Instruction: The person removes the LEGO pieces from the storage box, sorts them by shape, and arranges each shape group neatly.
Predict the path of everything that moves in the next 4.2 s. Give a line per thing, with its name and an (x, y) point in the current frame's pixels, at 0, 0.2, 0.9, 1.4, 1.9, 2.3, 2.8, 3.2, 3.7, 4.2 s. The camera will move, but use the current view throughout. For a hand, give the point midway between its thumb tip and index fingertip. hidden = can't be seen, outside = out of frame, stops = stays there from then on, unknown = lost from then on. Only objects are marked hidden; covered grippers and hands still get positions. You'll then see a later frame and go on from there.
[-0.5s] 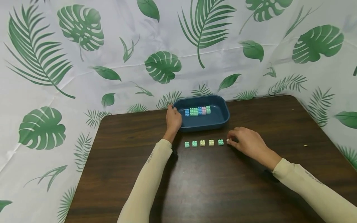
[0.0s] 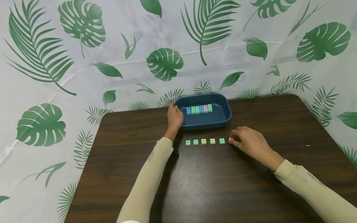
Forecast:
long mint green brick: (210, 108) (210, 108) (210, 108) (210, 108) (210, 108) (209, 108) (209, 108) (212, 106) (200, 120) (189, 143)
right hand: (231, 141) (232, 141) (227, 119) (216, 109) (213, 107) (213, 108) (212, 108) (215, 107) (203, 123) (194, 145)

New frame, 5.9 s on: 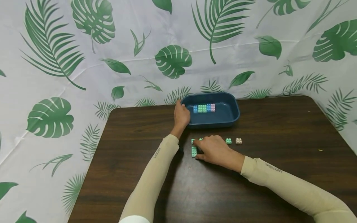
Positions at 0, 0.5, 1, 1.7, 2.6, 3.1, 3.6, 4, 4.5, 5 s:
long pink brick: (213, 108) (213, 108) (213, 108) (213, 108) (214, 108) (207, 121) (202, 144) (203, 151) stops
right hand: (197, 152) (203, 139) (213, 109) (216, 109) (218, 109) (211, 123) (206, 146) (207, 152) (207, 153) (208, 135)

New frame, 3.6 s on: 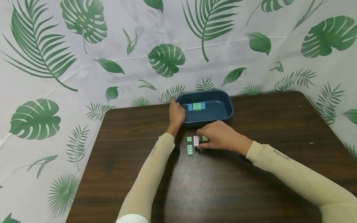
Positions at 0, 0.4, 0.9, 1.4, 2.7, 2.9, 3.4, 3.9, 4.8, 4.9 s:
long pink brick: (196, 141) (198, 148) stops
long blue brick: (203, 105) (203, 105) (203, 105) (203, 105) (203, 106) (203, 106) (204, 106) (205, 111) (202, 128) (202, 131)
right hand: (201, 143) (202, 149) (202, 150) (203, 132) (208, 110) (207, 110) (208, 110) (207, 112) (206, 129) (207, 132)

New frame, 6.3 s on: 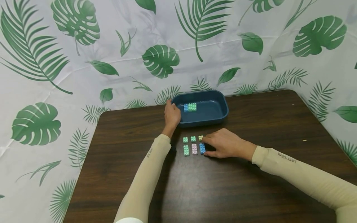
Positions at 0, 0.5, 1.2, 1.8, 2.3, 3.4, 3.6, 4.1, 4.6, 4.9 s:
long mint green brick: (195, 107) (195, 107) (195, 107) (195, 107) (194, 107) (206, 120) (210, 128) (212, 146) (212, 149) (212, 149)
right hand: (205, 149) (204, 148) (196, 110) (197, 108) (197, 110) (209, 124) (215, 132) (215, 148) (214, 151) (215, 152)

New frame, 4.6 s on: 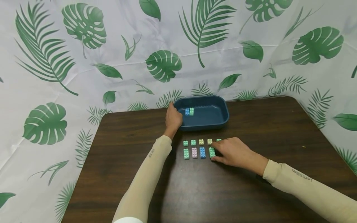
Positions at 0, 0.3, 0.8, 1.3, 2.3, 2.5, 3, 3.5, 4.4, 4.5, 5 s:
long mint green brick: (191, 111) (191, 111) (191, 111) (191, 111) (191, 111) (191, 111) (192, 110) (191, 110) (205, 120) (206, 124) (218, 147)
right hand: (214, 154) (215, 156) (215, 155) (215, 133) (199, 113) (199, 112) (197, 112) (195, 113) (207, 120) (209, 125) (221, 147)

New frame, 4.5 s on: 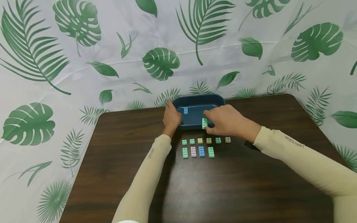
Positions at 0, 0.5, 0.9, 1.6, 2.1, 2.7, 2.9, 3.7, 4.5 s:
long mint green brick: (205, 123) (218, 147) (222, 151) stops
right hand: (208, 125) (220, 146) (226, 152) (224, 151) (205, 119) (190, 107) (187, 106) (189, 111) (190, 113)

